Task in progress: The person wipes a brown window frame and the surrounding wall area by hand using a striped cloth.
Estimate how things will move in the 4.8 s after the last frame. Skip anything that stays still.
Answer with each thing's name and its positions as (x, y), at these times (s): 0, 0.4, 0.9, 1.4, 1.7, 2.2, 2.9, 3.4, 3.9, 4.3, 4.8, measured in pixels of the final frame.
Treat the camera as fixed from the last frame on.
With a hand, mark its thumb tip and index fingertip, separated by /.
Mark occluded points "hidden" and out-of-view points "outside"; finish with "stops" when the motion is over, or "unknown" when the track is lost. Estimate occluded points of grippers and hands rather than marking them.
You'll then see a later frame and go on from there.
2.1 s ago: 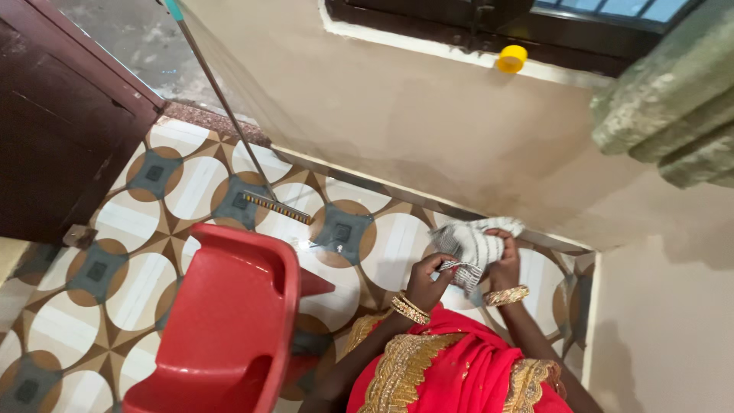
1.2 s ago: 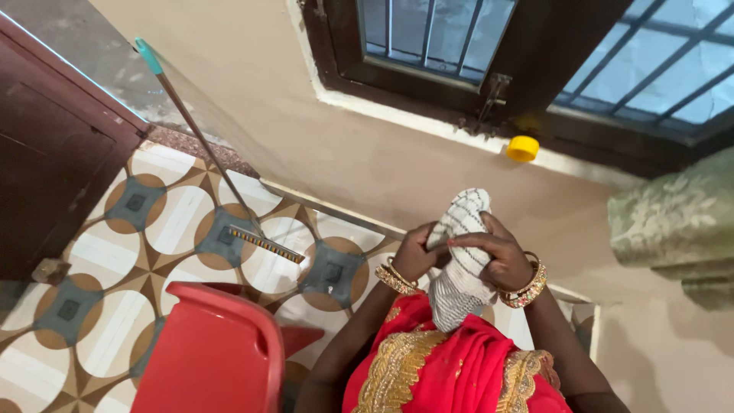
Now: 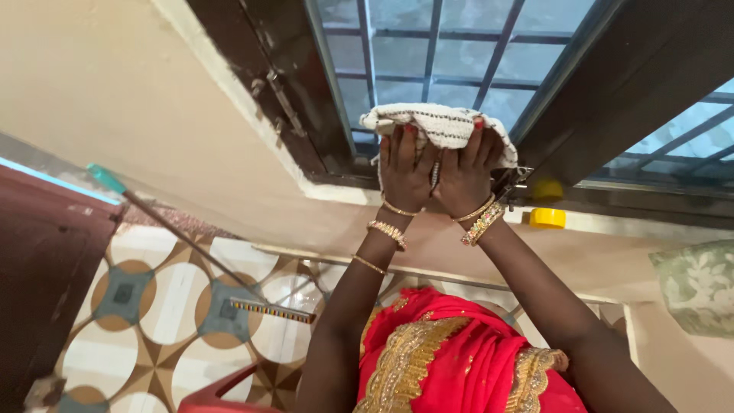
white striped cloth: (438, 128) (449, 30) (413, 109) (497, 78) (481, 78) (417, 98) (387, 140) (386, 55) (377, 63) (409, 7) (343, 41)
left hand: (438, 155)/(434, 134) (446, 73)/(433, 33) (421, 132)/(392, 116) (498, 114)/(500, 79) (470, 112)/(474, 84) (425, 121)/(400, 102) (412, 151)/(355, 132) (397, 74)/(348, 46) (389, 76)/(350, 46) outside (358, 35)/outside
right hand: (437, 155)/(454, 124) (460, 73)/(479, 39) (407, 148)/(417, 118) (492, 104)/(532, 72) (444, 122)/(495, 83) (419, 133)/(416, 102) (458, 179)/(451, 154) (453, 173)/(455, 152) (457, 163)/(462, 143) (436, 170)/(458, 132) (446, 155)/(458, 130)

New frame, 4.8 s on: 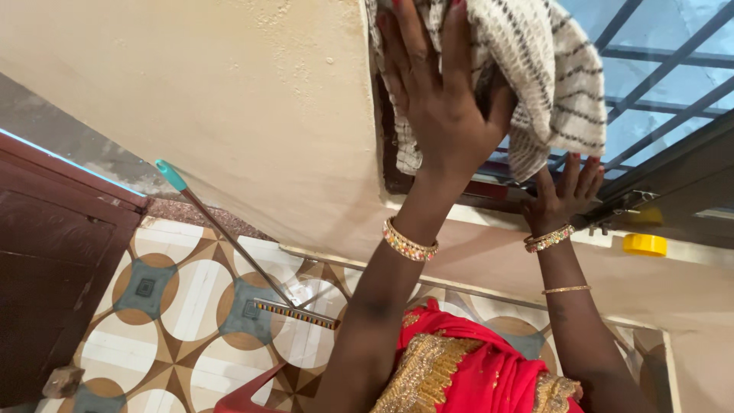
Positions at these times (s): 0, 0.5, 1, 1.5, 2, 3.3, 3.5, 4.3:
white striped cloth: (510, 75) (618, 98) (657, 79) (726, 137) (587, 190) outside outside outside
left hand: (518, 67)/(452, 15) (590, 62)/(665, 29) (613, 61)/(654, 2) (695, 112)/outside (570, 186)/(620, 175) (657, 203)/(701, 186) (655, 218)/(679, 191) (678, 215)/(651, 158)
right hand: (525, 180)/(540, 156) (524, 182)/(541, 159) (520, 190)/(523, 171) (494, 201)/(508, 183) (523, 258)/(526, 229) outside outside (717, 210)/outside

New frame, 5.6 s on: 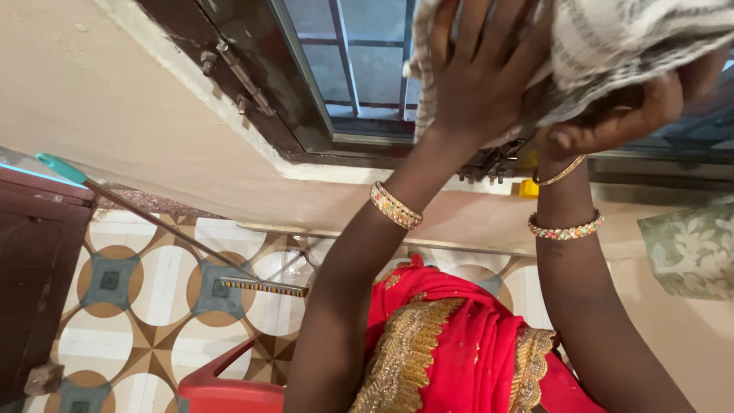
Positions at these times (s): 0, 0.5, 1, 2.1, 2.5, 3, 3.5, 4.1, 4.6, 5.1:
white striped cloth: (579, 52) (401, 137) (468, 146) (382, 168) (438, 169) (353, 163) (359, 162) (339, 44) (309, 33) (399, 45)
left hand: (546, 60)/(539, 13) (410, 142)/(388, 122) (480, 154)/(471, 121) (387, 159)/(349, 157) (434, 166)/(438, 150) (350, 142)/(311, 129) (326, 126)/(339, 129) (352, 5)/outside (361, 0)/outside outside
right hand: (563, 138)/(627, 74) (560, 148)/(571, 58) (529, 148)/(520, 78) (526, 150)/(515, 97) (531, 148)/(525, 93) (518, 157)/(510, 87) (431, 135)/(430, 96) (422, 134)/(441, 92) (430, 134)/(424, 113) (425, 148)/(424, 121)

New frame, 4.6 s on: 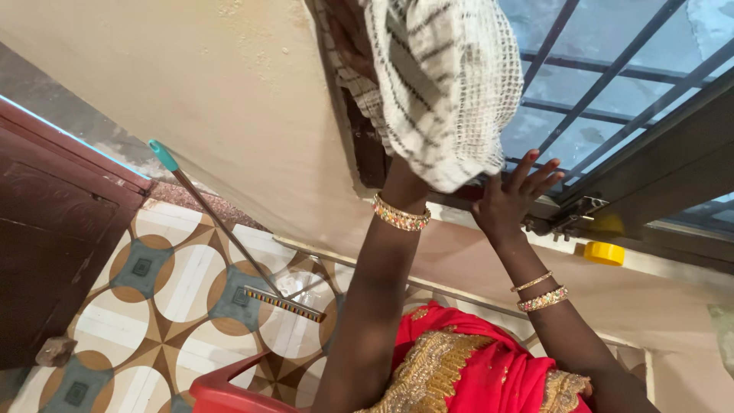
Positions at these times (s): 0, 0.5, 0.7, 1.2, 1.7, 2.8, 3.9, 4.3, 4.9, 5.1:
white striped cloth: (442, 80) (510, 101) (529, 90) (621, 117) (541, 65) (439, 56) (406, 180) (408, 199) (452, 218) (497, 215)
left hand: (490, 63)/(471, 8) (514, 66)/(525, 12) (531, 61)/outside (625, 81)/(665, 35) (509, 17)/outside (390, 6)/outside (399, 166)/(377, 143) (408, 189)/(386, 165) (469, 214)/(472, 192) (504, 205)/(506, 179)
right hand: (493, 181)/(493, 160) (483, 193)/(488, 169) (484, 195)/(491, 161) (477, 177)/(503, 152) (490, 184)/(498, 147) (490, 188)/(494, 149) (459, 193)/(466, 166) (467, 192)/(461, 169) (449, 245)/(488, 209) (501, 254)/(542, 226)

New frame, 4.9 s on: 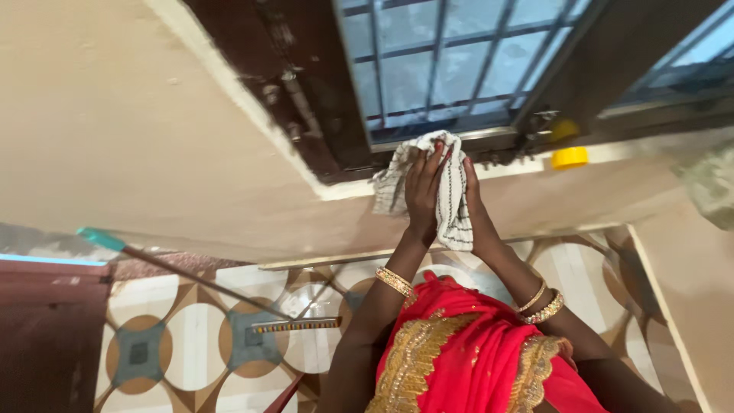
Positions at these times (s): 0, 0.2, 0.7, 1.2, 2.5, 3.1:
white striped cloth: (434, 184) (477, 165) (580, 107) (679, 48) outside outside
left hand: (448, 174)/(443, 152) (480, 153)/(472, 127) (604, 100)/(602, 54) (673, 27)/outside (634, 63)/(676, 17) (596, 87)/(604, 40)
right hand: (440, 211)/(465, 162) (493, 200)/(521, 158) (604, 223)/(627, 155) (657, 240)/(707, 169) outside outside

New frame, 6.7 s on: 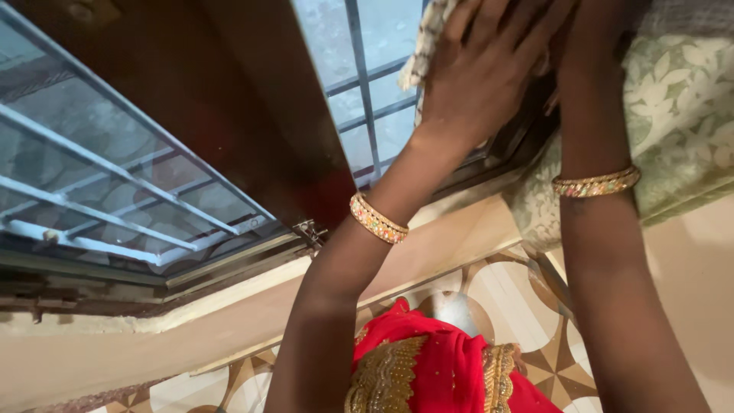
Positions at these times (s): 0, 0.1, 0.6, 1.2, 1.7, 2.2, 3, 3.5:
white striped cloth: (482, 34) (488, 36) (513, 94) (476, 143) (466, 147) (456, 162) (437, 181) (377, 225)
yellow plastic cap: (382, 233) (382, 233) (382, 233) (382, 233) (409, 287) hidden hidden hidden
left hand: (525, 50)/outside (521, 62)/(558, 5) (486, 159)/(493, 119) (465, 177)/(476, 161) (461, 178)/(473, 162) (449, 195)/(455, 180) (438, 209)/(442, 202) (364, 252)/(361, 249)

